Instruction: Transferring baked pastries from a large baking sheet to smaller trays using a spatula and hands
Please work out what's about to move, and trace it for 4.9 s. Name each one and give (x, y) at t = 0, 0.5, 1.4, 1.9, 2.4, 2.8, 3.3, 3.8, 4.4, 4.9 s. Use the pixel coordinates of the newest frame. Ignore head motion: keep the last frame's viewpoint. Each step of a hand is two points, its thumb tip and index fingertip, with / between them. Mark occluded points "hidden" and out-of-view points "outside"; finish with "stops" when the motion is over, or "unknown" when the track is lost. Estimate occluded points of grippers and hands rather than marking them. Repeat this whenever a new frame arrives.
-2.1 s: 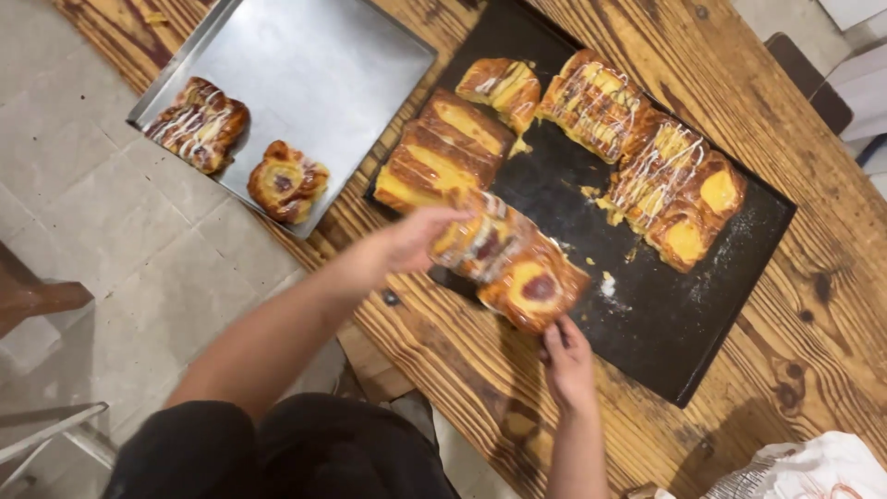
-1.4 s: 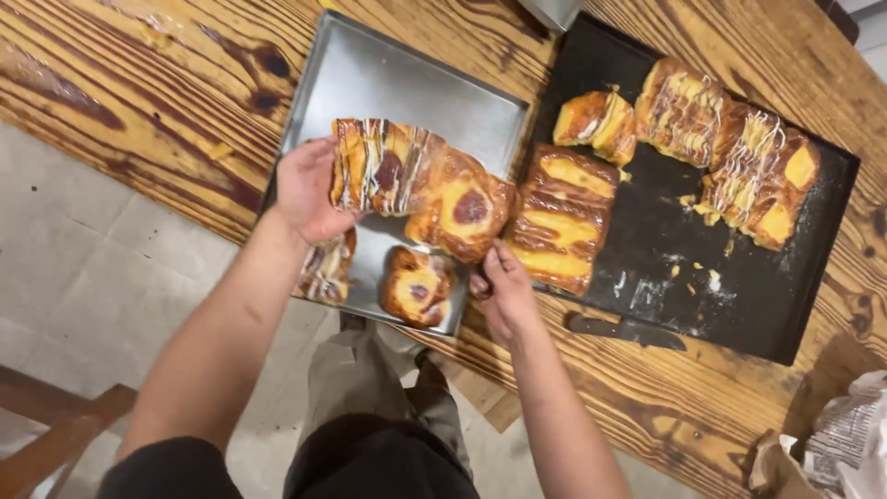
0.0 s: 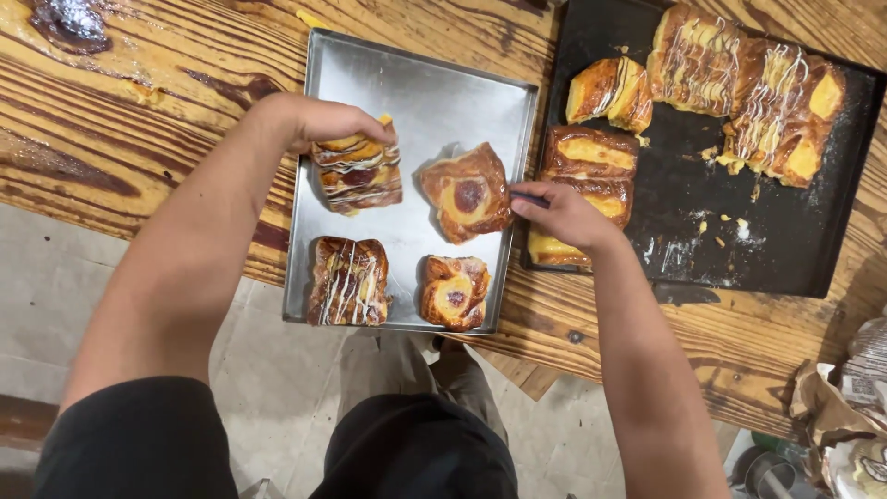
drizzled pastry with jam spot: (358, 169) (368, 183) (349, 188) (349, 188) (349, 188) (353, 193) (350, 230) (336, 220) stops
large jam and custard pastry: (466, 194) (498, 189) stops
dark drizzled pastry: (348, 281) (348, 281) (353, 274) (363, 263) (344, 279) (337, 297) stops
small jam and custard pastry: (455, 292) (455, 292) (455, 292) (455, 292) (455, 292) (455, 292) (455, 292) (456, 292) (442, 292) (424, 298)
metal spatula with blue handle: (524, 198) (556, 190) (433, 271) (438, 245) (431, 277) (458, 215) (419, 229) (530, 298) (525, 302) (492, 299)
left hand: (392, 143)/(379, 150) (369, 158)/(348, 143) (369, 298)/(330, 272) (381, 324)/(334, 254) (327, 332)/(327, 248) (343, 211)/(331, 170) (368, 195)/(350, 195) (450, 324)/(440, 267) (427, 307)/(411, 268) (416, 296)/(410, 258)
right hand: (514, 204)/(508, 189) (557, 222)/(564, 206) (446, 308)/(453, 286) (450, 290)/(458, 268) (438, 315)/(446, 293) (457, 259)/(467, 238) (433, 268)/(439, 249) (536, 337)/(543, 317) (526, 341)/(536, 322) (505, 334)/(510, 315)

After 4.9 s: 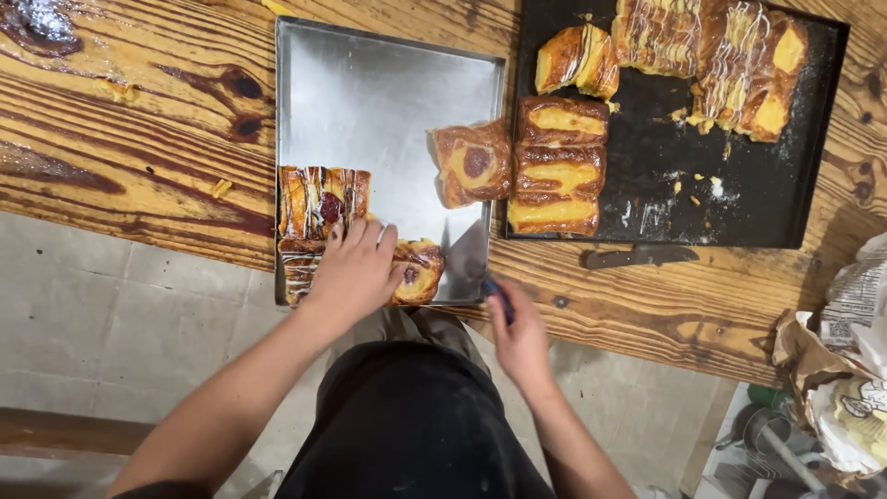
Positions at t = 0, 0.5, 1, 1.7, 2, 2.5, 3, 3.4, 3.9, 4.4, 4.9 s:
large jam and custard pastry: (471, 164) (470, 177) (437, 201) (417, 210) (411, 208) (409, 208) (390, 208) stops
metal spatula with blue handle: (475, 266) (533, 176) (519, 217) (492, 233) (490, 247) (569, 294) (746, 222) (773, 140) (770, 131) (729, 183) (680, 109)
drizzled custard pastry: (723, 97) (723, 97) (723, 97) (723, 97) (723, 97) (723, 97) (723, 97) (723, 97) (731, 92) (771, 88) (771, 88)
square custard pastry: (768, 115) (768, 115) (768, 115) (768, 115) (768, 115) (768, 115) (768, 115) (768, 115) (762, 99) (749, 109) (749, 109)
left hand: (402, 268)/(393, 233) (493, 133)/(470, 128) (458, 167)/(456, 156) (431, 199)/(422, 175) (426, 201)/(418, 174) (457, 214)/(450, 170) (648, 251)/(642, 229) (709, 123)/(683, 107) (710, 69)/(683, 82) (694, 108)/(683, 100) (681, 136)/(678, 130)
right hand: (490, 298)/(494, 281) (533, 215)/(541, 201) (514, 255)/(525, 238) (489, 269)/(497, 251) (490, 286)/(498, 267) (584, 335)/(585, 315) (768, 248)/(756, 240) (784, 136)/(772, 129) (782, 115)/(764, 110) (760, 195)/(737, 188) (697, 114)/(693, 119)

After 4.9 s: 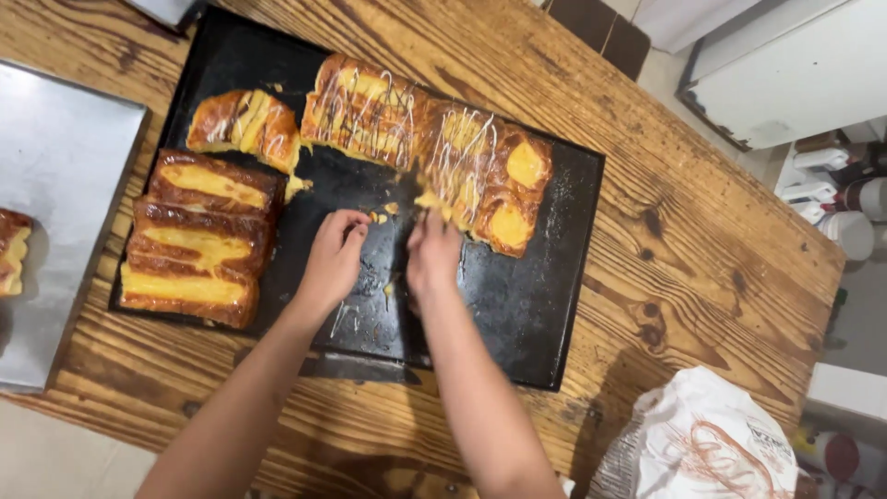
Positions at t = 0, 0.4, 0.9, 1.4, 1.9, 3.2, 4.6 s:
metal spatula with blue handle: (410, 201) (410, 186) (478, 297) (499, 306) (491, 307) (487, 260) (547, 261)
drizzled custard pastry: (452, 191) (452, 191) (459, 190) (464, 183) (455, 192) (417, 193) (373, 201)
square custard pastry: (507, 225) (507, 225) (507, 225) (507, 225) (507, 225) (480, 218) (474, 296)
left hand: (362, 224)/(367, 218) (375, 199)/(386, 190) (441, 163)/(446, 179) (450, 146)/(467, 170) (436, 172)/(458, 176) (402, 155)/(425, 167) (495, 231)/(480, 221)
right hand: (431, 211)/(425, 215) (421, 201)/(423, 202) (475, 341)/(473, 327) (495, 349)/(495, 340) (490, 351)/(493, 331) (490, 260)/(482, 255) (565, 290)/(559, 280)

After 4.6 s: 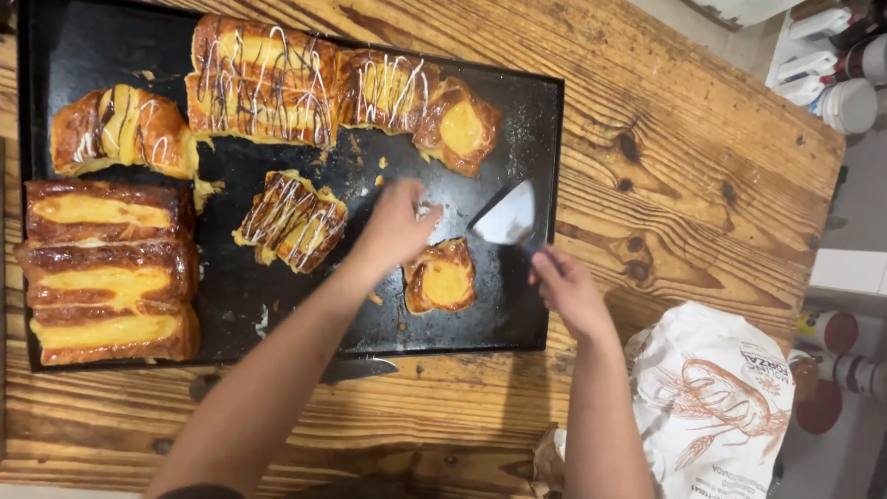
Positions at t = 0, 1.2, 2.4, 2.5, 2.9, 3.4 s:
metal spatula with blue handle: (513, 225) (480, 160) (419, 126) (429, 124) (497, 220) (313, 241)
drizzled custard pastry: (291, 222) (291, 222) (291, 222) (291, 222) (291, 222) (269, 221)
square custard pastry: (460, 128) (483, 108) (549, 185) stops
drizzled custard pastry: (384, 91) (384, 91) (396, 76) (407, 70) (441, 140) (441, 140)
left hand: (444, 207)/(428, 196) (485, 74)/(450, 84) (362, 115)/(375, 38) (371, 112)/(388, 36) (309, 147)/(289, 152) (280, 263)/(240, 227)
right hand: (536, 254)/(529, 242) (485, 162)/(480, 165) (425, 124)/(417, 128) (438, 123)/(428, 127) (520, 251)/(521, 272) (331, 287)/(346, 257)

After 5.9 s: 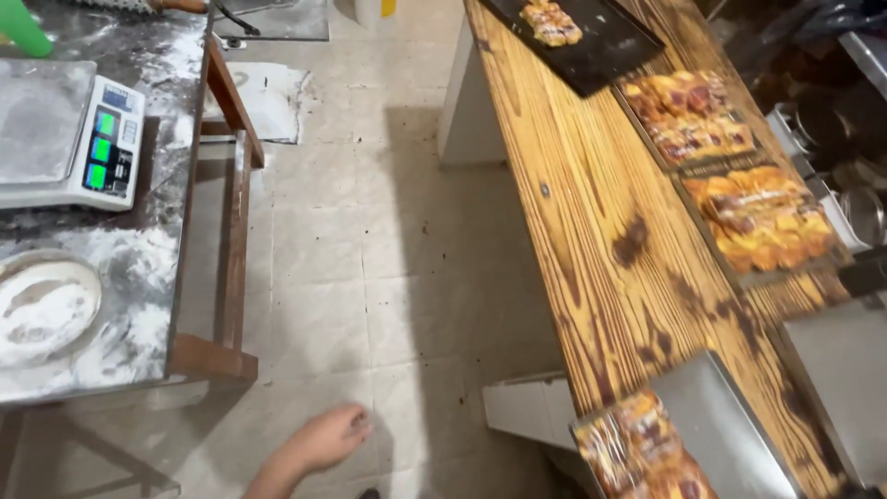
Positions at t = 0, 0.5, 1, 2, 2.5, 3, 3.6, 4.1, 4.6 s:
white plastic bucket: (374, 10) (374, 10) (374, 10) (374, 10) (388, 5) outside outside outside outside
left hand: (369, 427)/(365, 422) (313, 274)/(306, 289) unknown

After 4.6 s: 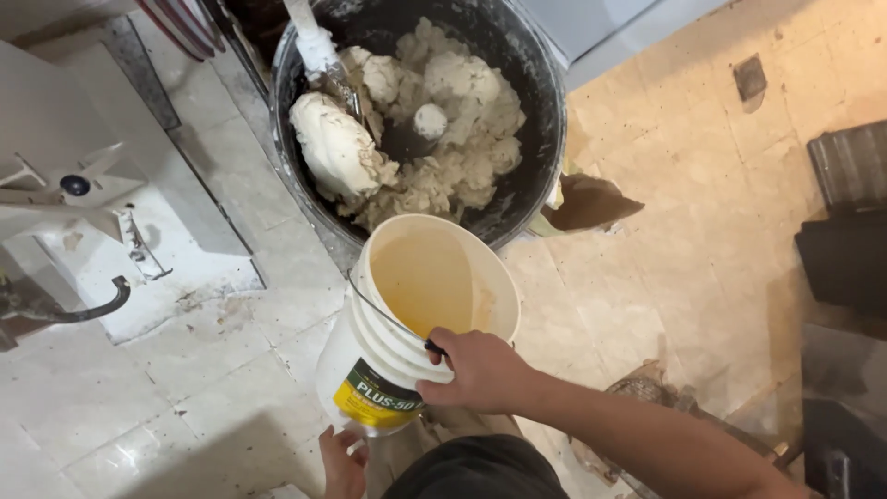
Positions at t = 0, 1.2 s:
white plastic bucket: (416, 319) (382, 340)
right hand: (421, 389)/(443, 368) (359, 436)/(378, 412)

